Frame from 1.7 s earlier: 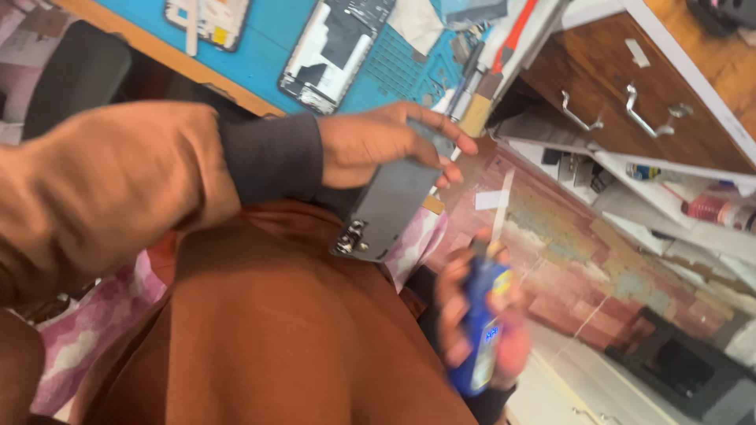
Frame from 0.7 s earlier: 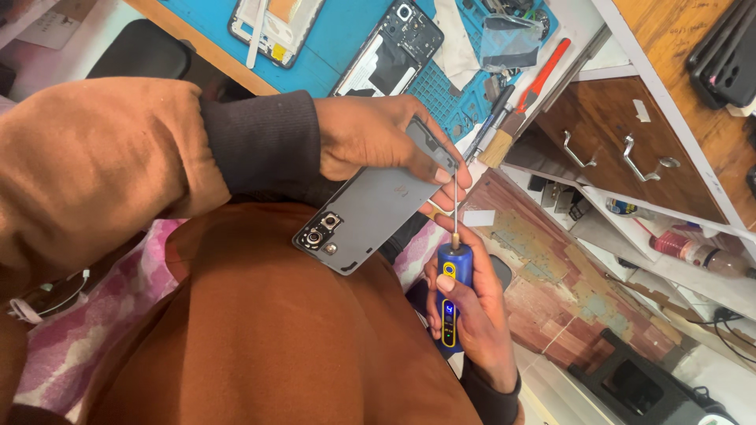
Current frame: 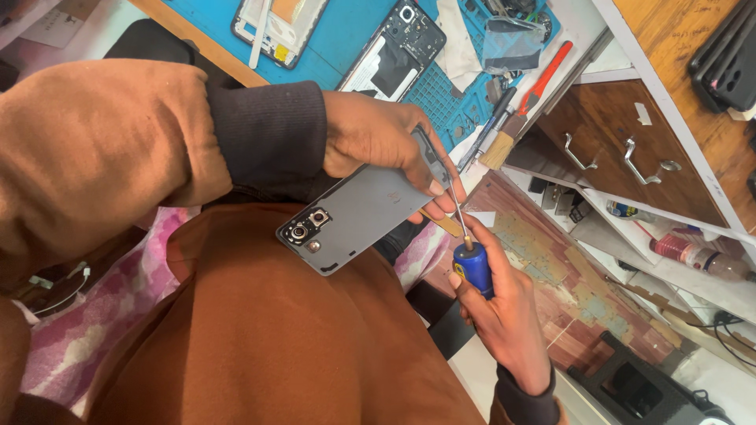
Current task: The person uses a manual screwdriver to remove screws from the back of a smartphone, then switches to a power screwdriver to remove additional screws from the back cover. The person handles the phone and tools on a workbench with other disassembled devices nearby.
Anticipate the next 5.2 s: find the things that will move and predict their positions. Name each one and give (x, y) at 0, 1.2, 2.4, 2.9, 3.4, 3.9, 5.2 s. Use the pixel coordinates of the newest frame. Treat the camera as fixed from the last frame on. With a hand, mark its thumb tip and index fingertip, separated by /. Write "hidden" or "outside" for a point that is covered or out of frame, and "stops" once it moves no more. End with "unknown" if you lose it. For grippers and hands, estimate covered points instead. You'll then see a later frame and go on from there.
grey phone back cover: (366, 203) (371, 210) (408, 229) (498, 102) (494, 50) (514, 35) outside
blue and yellow power screwdriver: (475, 272) (489, 270) (510, 242) (523, 227) (458, 269) (434, 281) (441, 273)
left hand: (441, 196)/(457, 199) (451, 213)/(470, 216) (498, 198)/(499, 178) (467, 157)/(479, 120) (520, 61)/(560, 59) (536, 40)/(559, 81) (554, 4)/(560, 66)
right hand: (454, 277)/(465, 220) (466, 276)/(484, 214) (494, 228)/(508, 185) (528, 197)/(544, 174) (469, 244)/(484, 195) (425, 262)/(442, 205) (426, 249)/(447, 191)

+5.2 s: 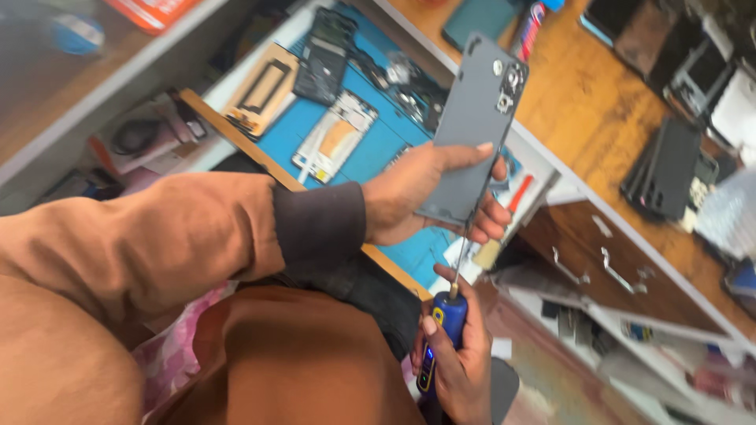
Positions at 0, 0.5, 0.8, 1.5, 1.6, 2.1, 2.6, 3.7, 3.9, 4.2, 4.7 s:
grey phone back cover: (474, 130) (477, 139) (475, 146) (461, 152) (457, 143) (463, 147) (461, 149) (479, 164) stops
left hand: (480, 144)/(495, 176) (486, 153)/(496, 187) (485, 165)/(492, 205) (477, 170)/(486, 191) (472, 167)/(480, 188) (475, 174)/(485, 189) (476, 170)/(488, 183) (492, 193)/(494, 214) (492, 199)/(494, 214) stops
right hand: (426, 317)/(440, 270) (431, 316)/(447, 270) (431, 315)/(450, 269) (432, 312)/(450, 266) (433, 316)/(449, 268) (429, 310)/(442, 263) (433, 317)/(443, 269) (440, 330)/(448, 282) (441, 325)/(452, 277) (440, 325)/(452, 278) (438, 319)/(453, 274)

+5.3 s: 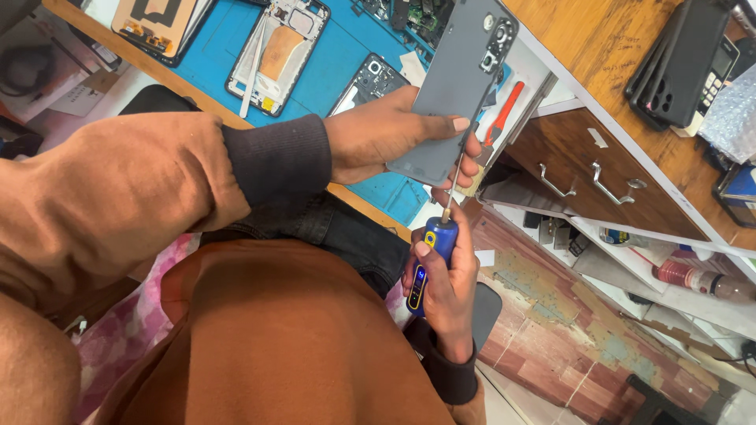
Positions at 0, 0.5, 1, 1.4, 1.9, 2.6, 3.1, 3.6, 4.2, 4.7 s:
grey phone back cover: (455, 85) (455, 80) (463, 75) (449, 77) (440, 78) (453, 83) (457, 86) (457, 86) (465, 94) (465, 104)
left hand: (464, 122)/(471, 144) (461, 122)/(471, 143) (448, 119)/(470, 120) (451, 118)/(471, 119) (454, 136)/(466, 122) (461, 150)/(474, 135) (458, 150)/(475, 135) (463, 151)/(476, 135) (464, 159)/(480, 146) (465, 166)/(481, 156)
right hand: (421, 242)/(441, 197) (420, 234)/(443, 192) (422, 249)/(434, 201) (416, 231)/(432, 184) (412, 230)/(422, 187) (418, 230)/(438, 187) (416, 235)/(428, 193) (422, 232)/(433, 193) (425, 240)/(439, 200) (427, 242)/(443, 204)

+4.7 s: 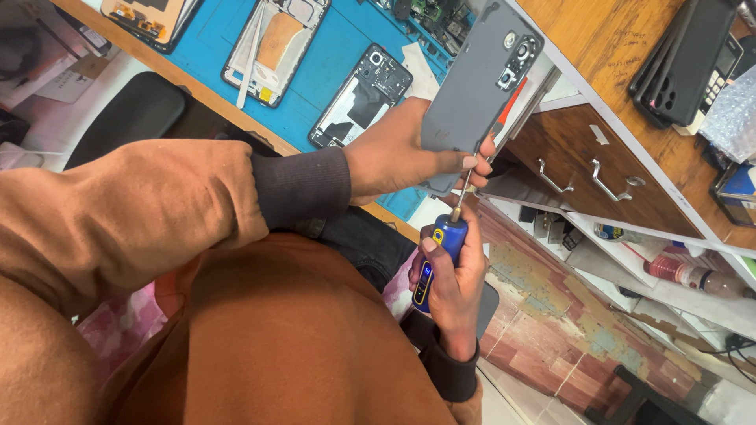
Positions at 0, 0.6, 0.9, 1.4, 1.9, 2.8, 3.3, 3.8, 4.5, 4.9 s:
grey phone back cover: (475, 99) (480, 106) (482, 106) (482, 107) (475, 117) (472, 119) (463, 122) (467, 114) (484, 130) (478, 141)
blue and yellow power screwdriver: (437, 263) (439, 264) (441, 263) (443, 264) (441, 261) (447, 265) (455, 265) (436, 269) (461, 279) (470, 283)
left hand: (472, 164)/(488, 153) (474, 171)/(490, 161) (477, 173)/(492, 161) (478, 178)/(493, 163) (471, 185)/(489, 169) (464, 189)/(483, 169) (463, 185)/(479, 158) (450, 92)/(486, 149) (480, 135)/(502, 155) (488, 170)/(517, 147)
right hand: (430, 239)/(446, 200) (433, 240)/(453, 202) (435, 239)/(455, 200) (436, 240)/(453, 202) (436, 235)/(456, 198) (438, 240)/(459, 202) (447, 240)/(464, 200) (422, 250)/(437, 213) (450, 258)/(470, 214) (455, 265)/(475, 219)

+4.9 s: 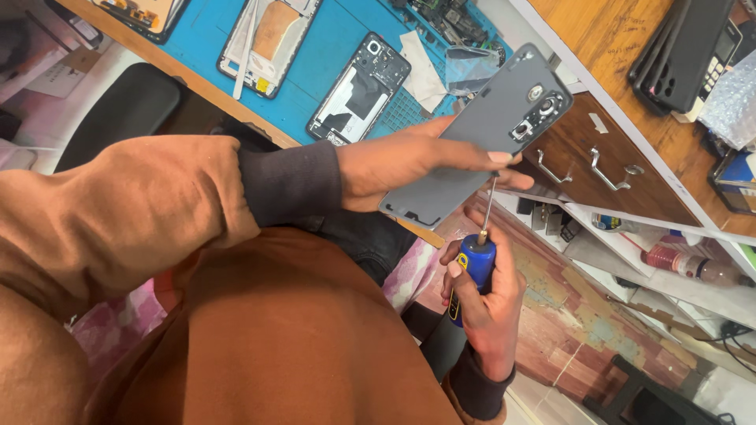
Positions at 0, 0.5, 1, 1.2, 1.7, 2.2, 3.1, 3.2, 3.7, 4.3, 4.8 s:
grey phone back cover: (477, 137) (469, 139) (464, 141) (463, 142) (454, 136) (436, 121) (388, 94) (380, 81) (381, 89) stops
blue and yellow power screwdriver: (469, 280) (457, 275) (454, 271) (456, 271) (449, 272) (435, 262) (428, 217) (419, 204) (403, 209) (402, 214) (403, 219)
left hand: (487, 167)/(517, 142) (485, 162)/(509, 170) (482, 163)/(503, 168) (482, 163)/(504, 164) (479, 153)/(500, 151) (464, 118)/(481, 139) (415, 64)/(419, 66) (406, 47)/(413, 37) (423, 92)/(419, 47) (409, 100)/(409, 42) (411, 104)/(417, 53)
right hand: (454, 262)/(474, 215) (444, 252)/(466, 213) (443, 249)/(467, 210) (444, 247)/(470, 209) (438, 250)/(460, 205) (422, 239)/(443, 196) (423, 193)/(451, 138) (415, 186)/(451, 125) (397, 192)/(411, 134) (395, 195)/(404, 145) (396, 200)/(410, 152)

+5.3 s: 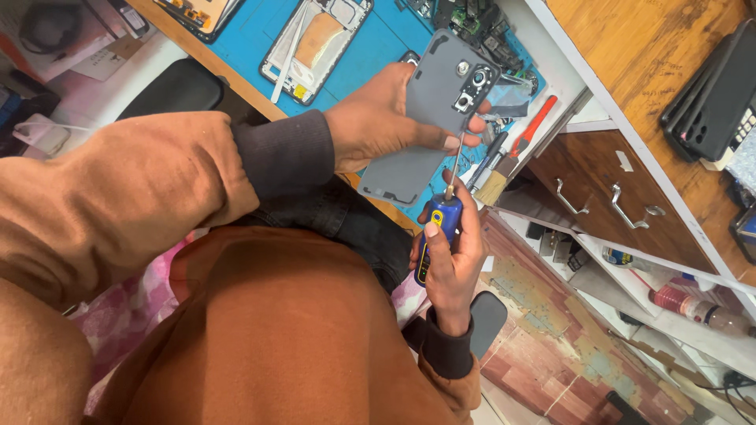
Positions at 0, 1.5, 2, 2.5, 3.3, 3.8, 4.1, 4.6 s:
grey phone back cover: (429, 118) (429, 118) (433, 131) (432, 133) (444, 135) (433, 148) (436, 140) (439, 142)
blue and yellow power screwdriver: (436, 241) (445, 243) (446, 246) (436, 248) (440, 247) (463, 253) (461, 254) (451, 255)
left hand: (456, 145)/(479, 104) (464, 132)/(483, 107) (470, 145)/(481, 129) (468, 141)/(478, 122) (476, 152)/(491, 132) (475, 166)/(487, 143) (480, 162)/(479, 129) (476, 158)/(483, 130)
right hand: (432, 220)/(451, 177) (449, 235)/(464, 189) (441, 228)/(457, 188) (435, 228)/(444, 191) (441, 237)/(456, 196) (463, 241)/(476, 195) (458, 240)/(479, 194) (449, 241)/(467, 194)

